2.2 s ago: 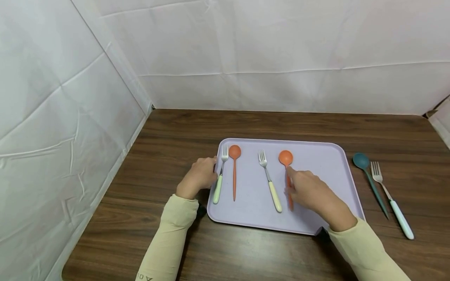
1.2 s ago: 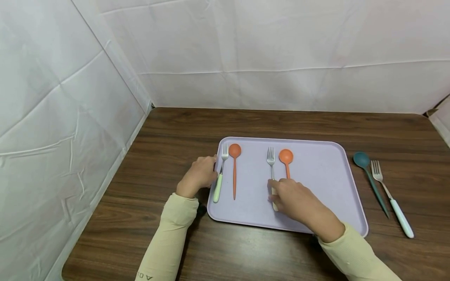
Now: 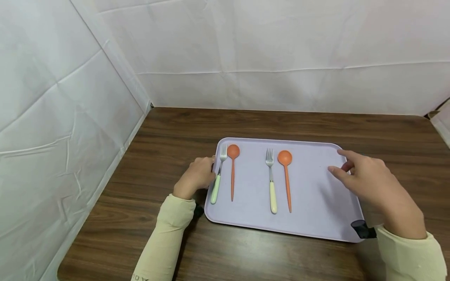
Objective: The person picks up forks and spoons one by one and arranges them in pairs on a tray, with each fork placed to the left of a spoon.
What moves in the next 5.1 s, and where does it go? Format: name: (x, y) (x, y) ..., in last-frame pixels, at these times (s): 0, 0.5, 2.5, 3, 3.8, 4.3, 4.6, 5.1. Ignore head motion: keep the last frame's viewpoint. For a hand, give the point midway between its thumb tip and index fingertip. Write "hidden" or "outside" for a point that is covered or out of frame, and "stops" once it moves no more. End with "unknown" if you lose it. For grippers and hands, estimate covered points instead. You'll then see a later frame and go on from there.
fork with light blue handle: (391, 201) (391, 201) hidden (387, 196) (375, 186) (370, 184) (366, 184) (361, 183)
right hand: (331, 159) (350, 159) unknown

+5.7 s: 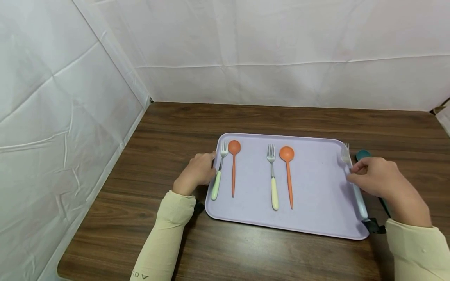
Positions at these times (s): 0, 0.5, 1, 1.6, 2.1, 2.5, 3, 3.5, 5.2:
fork with light blue handle: (354, 180) (345, 181) (338, 184) (332, 184) stops
right hand: (347, 173) (338, 175) (333, 177) (327, 178) (326, 174) (330, 170) (334, 169) (343, 166) unknown

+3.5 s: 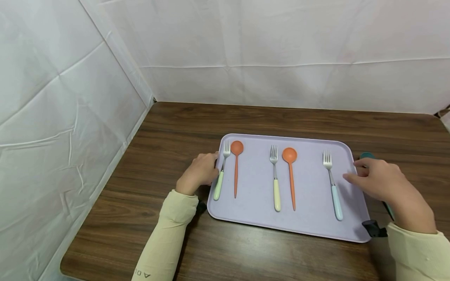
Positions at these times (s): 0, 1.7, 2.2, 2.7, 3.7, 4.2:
dark teal plastic spoon: (379, 186) hidden hidden hidden (363, 180) (354, 178)

